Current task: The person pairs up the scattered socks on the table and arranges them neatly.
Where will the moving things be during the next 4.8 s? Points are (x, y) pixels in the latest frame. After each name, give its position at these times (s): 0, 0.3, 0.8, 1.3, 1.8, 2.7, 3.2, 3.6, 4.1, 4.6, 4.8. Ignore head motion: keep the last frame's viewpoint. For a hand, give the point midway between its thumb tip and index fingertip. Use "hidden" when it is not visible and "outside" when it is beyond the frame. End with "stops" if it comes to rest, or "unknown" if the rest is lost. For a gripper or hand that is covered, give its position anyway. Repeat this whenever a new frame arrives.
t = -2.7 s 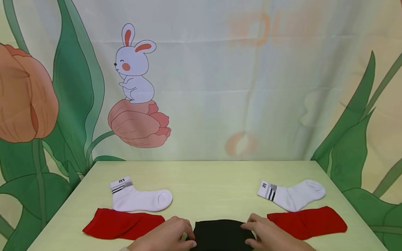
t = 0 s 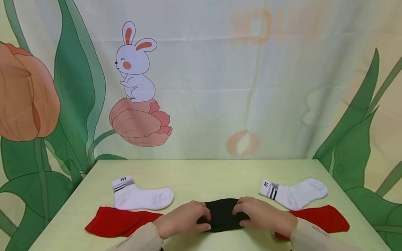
black ankle socks: (222, 215) (222, 205) (221, 194) (219, 187) (219, 178) (218, 165) stops
left hand: (204, 214) (203, 205) (203, 196) (201, 189) (202, 181) (203, 170) (202, 168) (202, 168) (202, 167) (197, 166) (193, 166)
right hand: (229, 210) (227, 202) (227, 192) (226, 186) (225, 178) (223, 168) (223, 166) stops

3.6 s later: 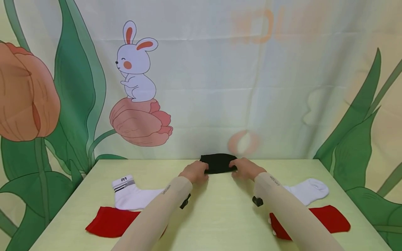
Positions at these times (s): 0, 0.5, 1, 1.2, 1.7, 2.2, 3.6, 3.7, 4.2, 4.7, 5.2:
left hand: (202, 168) (203, 167) (198, 166) (193, 166) (177, 163) (163, 164) (134, 178) stops
right hand: (223, 166) (222, 165) (222, 164) (221, 164) (213, 167) (204, 172) (181, 180) (179, 181) (166, 185) (162, 193) (162, 193)

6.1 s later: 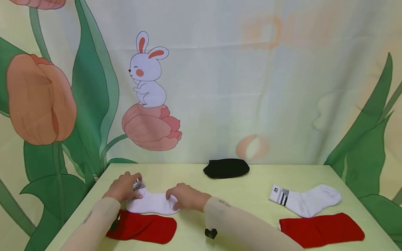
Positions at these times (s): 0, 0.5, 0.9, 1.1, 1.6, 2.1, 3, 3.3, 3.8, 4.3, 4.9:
white sock with black stripes: (150, 202) (149, 201) (150, 198) (152, 196) (160, 193) (171, 193) (188, 200) (194, 202) (205, 205) (214, 211) (225, 221)
left hand: (145, 183) (141, 181) (139, 173) (139, 172) (143, 169) (152, 170) (164, 179) (169, 181) (177, 185) (184, 191) (191, 202)
right hand: (170, 196) (170, 194) (173, 193) (175, 192) (183, 189) (195, 188) (214, 192) (220, 194) (229, 194) (238, 196) (248, 202)

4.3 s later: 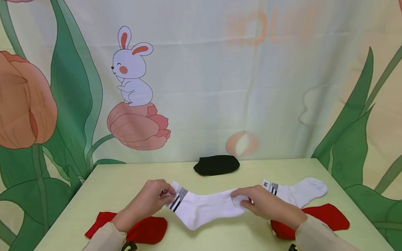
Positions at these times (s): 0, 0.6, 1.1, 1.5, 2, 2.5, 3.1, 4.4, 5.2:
white sock with black stripes: (205, 208) (215, 218) (220, 228) (223, 232) stops
left hand: (173, 190) (181, 201) (185, 212) (188, 218) stops
right hand: (228, 193) (237, 199) (242, 205) (244, 209) stops

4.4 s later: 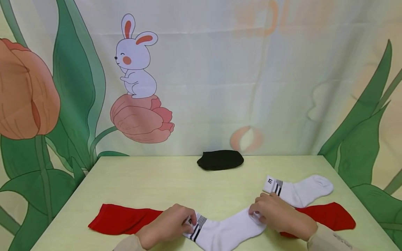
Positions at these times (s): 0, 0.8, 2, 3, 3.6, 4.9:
white sock with black stripes: (225, 231) (226, 231) (247, 237) stops
left hand: (191, 216) (191, 216) (212, 196) (238, 180) (253, 174) (264, 174)
right hand: (245, 207) (245, 207) (254, 193) (267, 181) (275, 175) (285, 173)

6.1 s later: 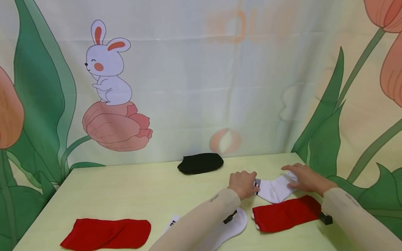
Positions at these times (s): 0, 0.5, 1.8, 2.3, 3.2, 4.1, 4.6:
left hand: (246, 177) (246, 178) (246, 178) (246, 178) (242, 178) (245, 171) (245, 168)

